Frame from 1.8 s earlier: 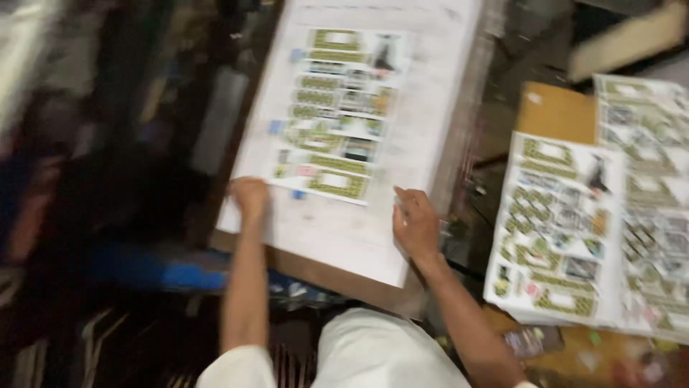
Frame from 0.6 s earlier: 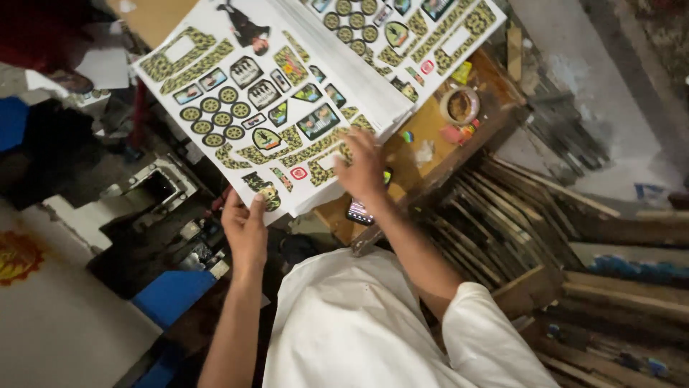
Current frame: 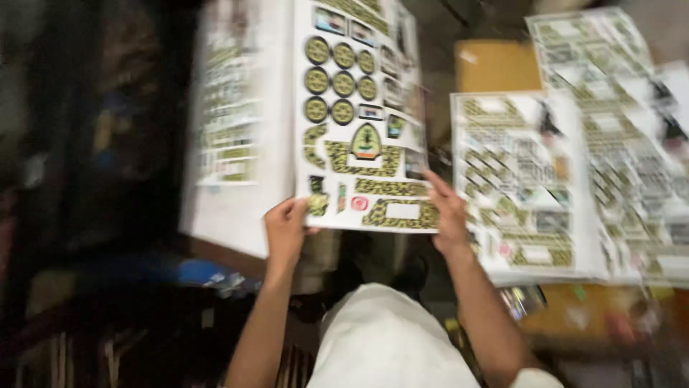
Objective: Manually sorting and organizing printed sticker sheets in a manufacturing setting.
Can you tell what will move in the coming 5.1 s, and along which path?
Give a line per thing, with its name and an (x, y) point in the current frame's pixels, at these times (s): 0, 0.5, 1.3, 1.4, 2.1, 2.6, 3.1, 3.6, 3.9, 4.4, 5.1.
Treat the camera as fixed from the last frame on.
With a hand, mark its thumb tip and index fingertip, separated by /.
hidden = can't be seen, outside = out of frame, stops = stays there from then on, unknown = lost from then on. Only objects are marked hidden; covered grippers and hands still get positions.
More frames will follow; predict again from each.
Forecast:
camouflage sticker sheet: (361, 113) (291, 126) hidden hidden hidden (246, 122) hidden hidden hidden hidden hidden
camouflage sticker sheet: (514, 183) (514, 183) (514, 183) (521, 150) (499, 155) (332, 129) (284, 139) stops
camouflage sticker sheet: hidden hidden hidden hidden hidden (500, 214) (500, 214) (500, 214) (543, 166) (572, 160) (250, 178)
left hand: (308, 201)/(314, 204) (243, 186)/(245, 191) (409, 251)/(409, 245) (418, 250)/(418, 243) (430, 206)/(431, 194) (291, 204)/(298, 208) (234, 207)/(231, 209) (366, 260)/(368, 253) (416, 256)/(417, 251) (431, 205)/(432, 189) (276, 200)/(281, 204)
right hand: (428, 193)/(424, 172) (350, 190)/(350, 169) (436, 228)/(452, 203) (437, 225)/(449, 202) (502, 230)/(527, 218) (399, 199)/(400, 176) (351, 214)/(350, 193) (427, 240)/(444, 212) (429, 230)/(437, 211) (499, 222)/(514, 206) (385, 189)/(384, 168)

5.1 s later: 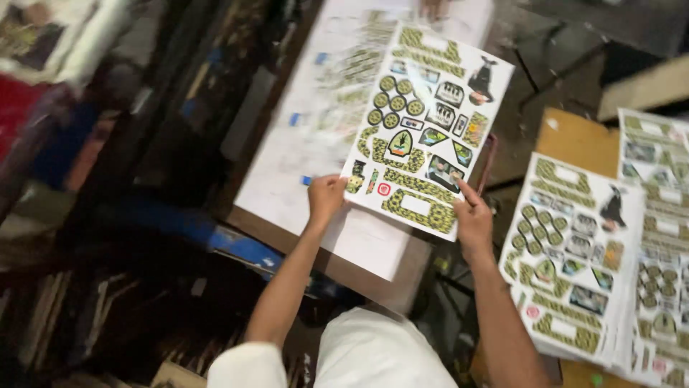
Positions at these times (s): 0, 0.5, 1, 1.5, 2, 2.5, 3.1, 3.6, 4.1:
camouflage sticker sheet: (425, 129) (343, 108) (343, 108) (343, 108) (343, 108) (343, 108) hidden hidden hidden
camouflage sticker sheet: (571, 257) (571, 257) (571, 257) (586, 199) (551, 192) (423, 137) (346, 113) hidden hidden
camouflage sticker sheet: hidden hidden hidden hidden (573, 252) (573, 252) (573, 252) (573, 252) (554, 203)
left hand: (344, 178)/(345, 184) (290, 173)/(286, 174) (411, 247)/(410, 251) (473, 249)/(474, 246) (491, 235)/(494, 229) (347, 185)/(348, 188) (287, 178)/(286, 175) (443, 271)/(445, 270) (464, 253)/(461, 254)
right hand: (455, 200)/(458, 181) (423, 206)/(430, 184) (462, 259)/(492, 237) (488, 250)/(510, 233) (524, 273)/(525, 255) (456, 205)/(461, 189) (460, 232)/(461, 221) (470, 261)/(499, 243) (570, 278)/(624, 287)

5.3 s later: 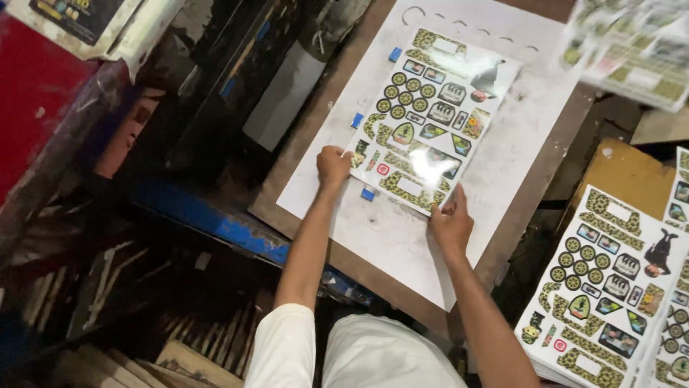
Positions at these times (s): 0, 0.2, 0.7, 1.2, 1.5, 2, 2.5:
camouflage sticker sheet: (598, 291) (598, 291) (598, 291) (679, 255) outside (589, 169) (451, 134)
left hand: (350, 152)/(345, 156) (323, 164)/(319, 171) (447, 268)/(447, 265) (505, 273)/(503, 271) (526, 263)/(526, 256) (433, 203)/(435, 207) (342, 163)/(336, 168)
right hand: (436, 207)/(461, 184) (435, 223)/(452, 195) (500, 285)/(535, 273) (535, 320)/(539, 321) (610, 326)/(616, 330) (533, 253)/(541, 231) (452, 223)/(462, 200)

